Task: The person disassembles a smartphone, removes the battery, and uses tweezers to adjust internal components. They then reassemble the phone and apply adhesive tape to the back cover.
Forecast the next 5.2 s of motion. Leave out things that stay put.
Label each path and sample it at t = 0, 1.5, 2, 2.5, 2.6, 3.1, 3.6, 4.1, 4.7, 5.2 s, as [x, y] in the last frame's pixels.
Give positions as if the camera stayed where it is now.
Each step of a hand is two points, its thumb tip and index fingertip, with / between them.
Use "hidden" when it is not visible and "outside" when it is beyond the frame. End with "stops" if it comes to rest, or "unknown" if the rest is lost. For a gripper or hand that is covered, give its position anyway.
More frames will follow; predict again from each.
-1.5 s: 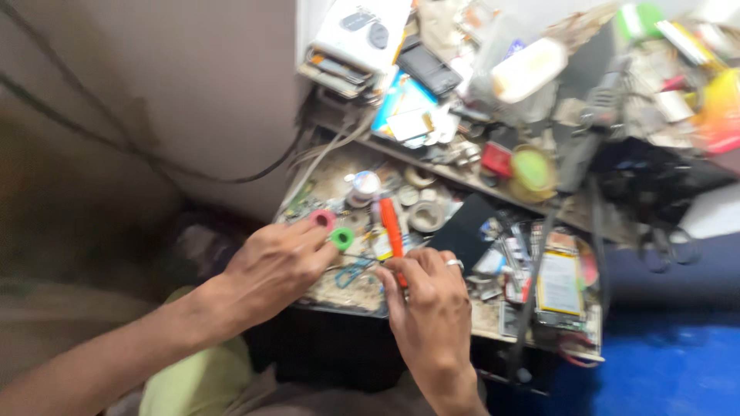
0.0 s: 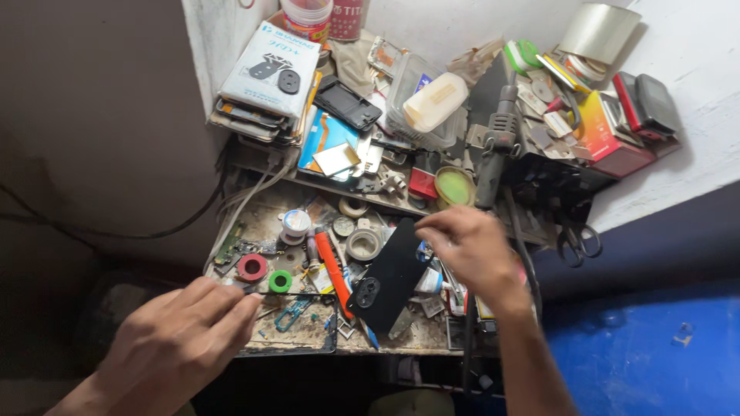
black adhesive tape roll: hidden [370, 392] [382, 406] [380, 405] [384, 401] [386, 386] [377, 411] outside stops
left hand: [254, 318]/[254, 294] [348, 410]/[354, 365] outside/[372, 400] outside/[374, 390] outside/[376, 392] [370, 411]/[374, 382] outside/[367, 397] outside outside outside
right hand: [422, 233]/[423, 224] outside/[404, 383] outside/[387, 390] [400, 412]/[391, 378] [403, 404]/[392, 373] [405, 399]/[389, 367] [403, 398]/[381, 375] outside/[378, 398] [399, 412]/[379, 392] [401, 413]/[381, 391]

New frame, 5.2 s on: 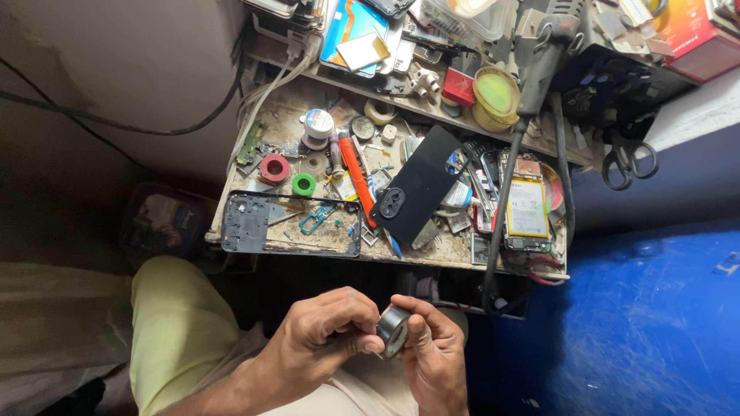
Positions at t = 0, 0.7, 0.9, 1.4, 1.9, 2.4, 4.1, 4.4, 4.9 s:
black adhesive tape roll: [393, 332] [396, 328] [397, 331] [398, 330] [400, 324] [391, 327] [326, 414] outside outside
black-handled scissors: [626, 156] [626, 156] [626, 156] [626, 156] [626, 156] [626, 156] outside outside outside
left hand: [380, 349]/[371, 328] [377, 341]/[377, 319] [376, 332]/[378, 320] [377, 328]/[380, 314] [378, 330]/[380, 313] [374, 332]/[379, 310] [321, 406]/[323, 391] [316, 404]/[319, 397] [318, 394]/[316, 395]
right hand: [417, 322]/[398, 301] [424, 318]/[402, 298] [421, 317]/[402, 298] [418, 314]/[397, 299] [415, 310]/[395, 297] [409, 313]/[391, 298] outside/[407, 415] outside outside

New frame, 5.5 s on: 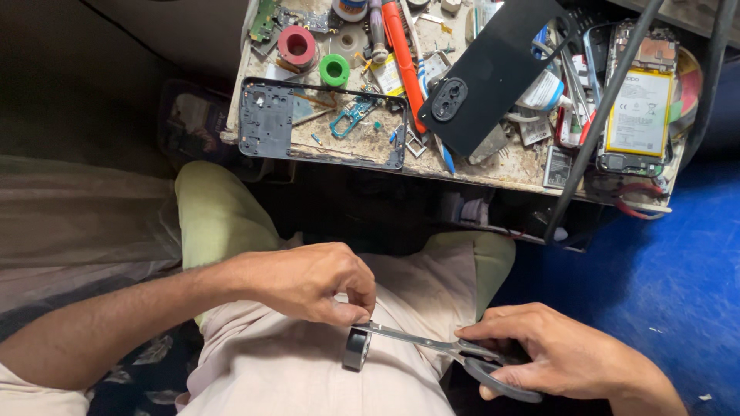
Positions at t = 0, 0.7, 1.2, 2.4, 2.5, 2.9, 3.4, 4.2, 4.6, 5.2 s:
black adhesive tape roll: [357, 348] hidden hidden outside outside hidden hidden hidden hidden hidden
black-handled scissors: [462, 351] outside outside hidden hidden outside stops
dark open phone frame: [324, 126] [324, 126] [324, 126] [324, 126] [324, 126] [324, 126] [324, 126] [354, 112] [354, 115] [345, 133]
thin strip of black tape: hidden hidden hidden hidden hidden [312, 60] [342, 116] [359, 67] [354, 64] [339, 102]
left hand: [358, 320]/[361, 316] [330, 298]/[359, 262] [323, 241]/[340, 212] [440, 61]/outside [351, 78]/outside [291, 122]/[291, 87] [329, 151]/[333, 118] [307, 65]/[309, 56] [317, 63]/[304, 53] [310, 124]/[293, 103]
right hand: [489, 395]/[460, 336] outside/[711, 185] outside outside outside outside [355, 131]/[359, 127] [387, 74]/[390, 36] [386, 70]/[396, 31] [385, 121]/[390, 122]

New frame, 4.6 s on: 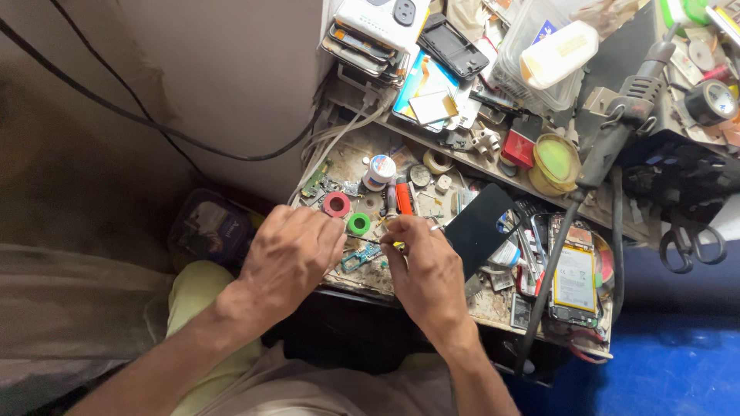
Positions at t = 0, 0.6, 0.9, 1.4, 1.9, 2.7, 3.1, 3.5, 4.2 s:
dark open phone frame: [356, 266] [362, 293] [372, 301] [377, 303] [384, 300] [388, 306] [394, 313] [390, 315] [385, 348]
thin strip of black tape: [365, 239] [363, 281] [359, 289] hidden hidden hidden hidden hidden hidden
left hand: [341, 236]/[334, 229] [341, 291]/[343, 289] [345, 296]/[343, 306] [351, 300]/[346, 298] [357, 297]/[343, 300] [346, 297]/[359, 279] [349, 307]/[363, 286] [347, 311]/[362, 292] [357, 322]/[357, 304]
right hand: [386, 244]/[397, 227] [390, 295]/[392, 293] [376, 284]/[376, 295] [375, 284]/[374, 294] [378, 282]/[379, 291] [382, 304]/[378, 278] [380, 309]/[382, 298] [385, 314]/[383, 302] [407, 341]/[413, 301]

